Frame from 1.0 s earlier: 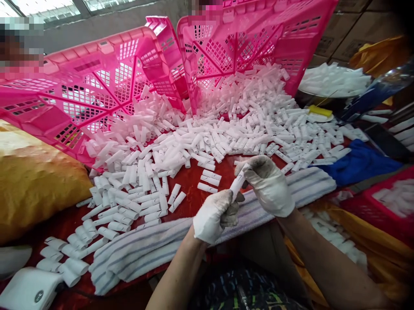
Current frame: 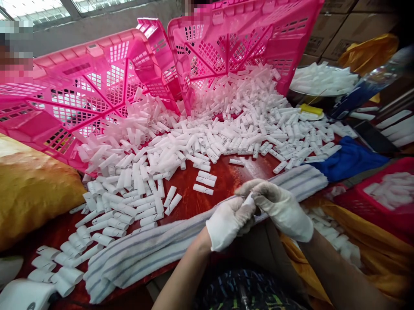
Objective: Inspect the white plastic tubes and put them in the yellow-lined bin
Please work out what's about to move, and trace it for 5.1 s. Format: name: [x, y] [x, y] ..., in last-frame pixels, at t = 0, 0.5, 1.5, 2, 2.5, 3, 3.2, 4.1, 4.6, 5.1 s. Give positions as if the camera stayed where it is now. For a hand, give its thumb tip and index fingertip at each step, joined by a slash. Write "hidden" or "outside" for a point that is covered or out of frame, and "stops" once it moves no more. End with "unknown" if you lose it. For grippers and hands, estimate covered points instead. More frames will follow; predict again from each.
white plastic tube: [203, 189] [209, 189] [221, 184] [229, 191] hidden hidden hidden hidden hidden hidden
white plastic tube: [169, 196] [169, 196] [169, 196] [169, 196] [171, 194] [201, 184] [196, 181] [215, 188] [220, 192] [221, 188]
white plastic tube: [173, 204] [173, 204] [173, 204] [173, 204] [175, 202] [200, 191] [199, 187] hidden hidden hidden
left hand: [252, 202]/[252, 213] [212, 190]/[212, 188] [222, 191]/[220, 182] [229, 191]/[236, 203] [184, 201]/[178, 194] [197, 194]/[196, 186] [196, 189]/[195, 183] [217, 184]/[210, 182] [224, 187]/[219, 184] [223, 184]/[220, 183]
right hand: [258, 194]/[256, 196] [234, 164]/[231, 160] [226, 171]/[229, 176] [236, 178]/[234, 182] unknown

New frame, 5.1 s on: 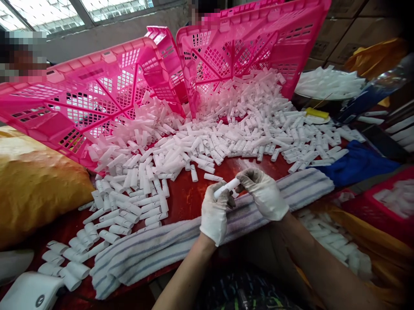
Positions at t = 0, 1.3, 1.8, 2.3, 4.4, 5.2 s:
white plastic tube: hidden hidden hidden hidden [227, 180] [236, 192]
left hand: [227, 185]/[224, 184] [168, 139]/[164, 137] [195, 152]/[193, 146] [210, 211]/[216, 207] [229, 179]/[229, 175] [236, 196]/[233, 190]

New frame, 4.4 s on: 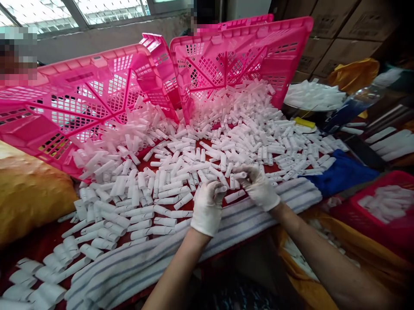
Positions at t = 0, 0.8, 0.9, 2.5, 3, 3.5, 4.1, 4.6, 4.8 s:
white plastic tube: [219, 189] [228, 203] [230, 206] hidden hidden hidden hidden hidden hidden
white plastic tube: hidden hidden hidden [244, 209] [230, 224] hidden hidden hidden hidden
left hand: [221, 189]/[221, 185] [227, 206]/[225, 200] [231, 209]/[231, 208] [251, 214]/[249, 211] [210, 217]/[208, 207] [235, 200]/[234, 193] [229, 203]/[228, 198] [233, 207]/[234, 213] [230, 205]/[235, 215]
right hand: [237, 178]/[237, 171] [232, 193]/[237, 194] [232, 195]/[237, 196] [254, 199]/[252, 203] [227, 230]/[224, 223] [258, 187]/[255, 187] [255, 185]/[253, 187] [244, 192]/[234, 192] [242, 197]/[243, 194]

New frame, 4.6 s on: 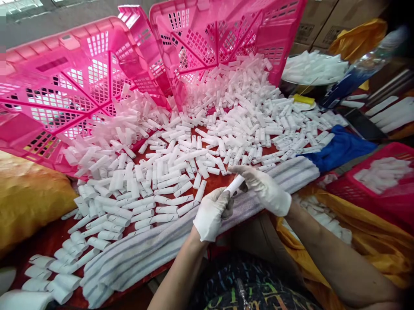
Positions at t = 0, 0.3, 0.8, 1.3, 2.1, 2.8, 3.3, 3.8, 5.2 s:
white plastic tube: [234, 185] [233, 186] [289, 206] hidden hidden hidden hidden hidden hidden
white plastic tube: [201, 191] [201, 191] [202, 186] [208, 181] [230, 182] [234, 191] hidden hidden hidden
left hand: [232, 189]/[233, 195] [228, 188]/[234, 198] [222, 193]/[217, 189] [209, 185]/[206, 178] [230, 187]/[227, 188] [230, 190]/[237, 197] [214, 185]/[205, 180] [195, 179]/[192, 176] [226, 186]/[225, 192]
right hand: [241, 174]/[232, 175] [239, 179]/[241, 176] [282, 189]/[285, 190] [257, 166]/[256, 163] [238, 165]/[245, 162] [245, 179]/[242, 179] unknown

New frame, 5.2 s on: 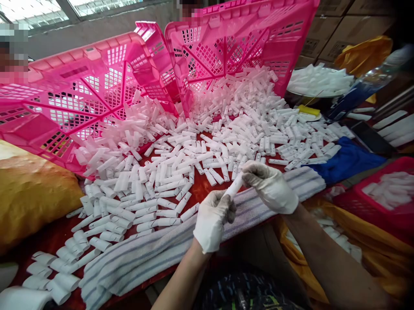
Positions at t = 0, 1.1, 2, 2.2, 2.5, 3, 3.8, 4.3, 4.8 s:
white plastic tube: hidden hidden [244, 204] [249, 216] [263, 265] hidden hidden hidden hidden
white plastic tube: hidden hidden hidden hidden hidden hidden [199, 202] [218, 195] [217, 188]
left hand: [231, 192]/[229, 199] [211, 178]/[203, 173] [246, 206]/[241, 202] [255, 220]/[247, 213] [265, 271]/[273, 264] [186, 205]/[188, 197] [195, 198]/[196, 196] [221, 197]/[222, 196] [212, 199]/[212, 189]

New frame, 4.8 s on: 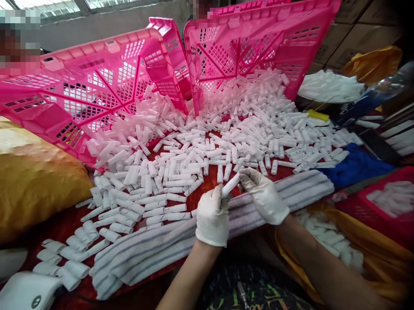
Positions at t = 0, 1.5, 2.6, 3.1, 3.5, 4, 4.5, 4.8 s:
white plastic tube: hidden [202, 196] [231, 188] [241, 199] hidden hidden hidden hidden
white plastic tube: hidden hidden hidden hidden [199, 177] [219, 185] [229, 189] [232, 187]
left hand: [224, 195]/[223, 186] [205, 199]/[204, 196] [233, 193]/[235, 201] [235, 196]/[237, 193] [201, 188]/[199, 179] [219, 184]/[211, 183] [228, 191]/[226, 187] [229, 191]/[226, 186]
right hand: [237, 175]/[239, 176] [242, 180]/[236, 181] [237, 180]/[234, 180] [248, 181]/[246, 186] [274, 176]/[276, 175] [243, 174]/[242, 174] [242, 174]/[239, 173] [243, 175]/[247, 175]

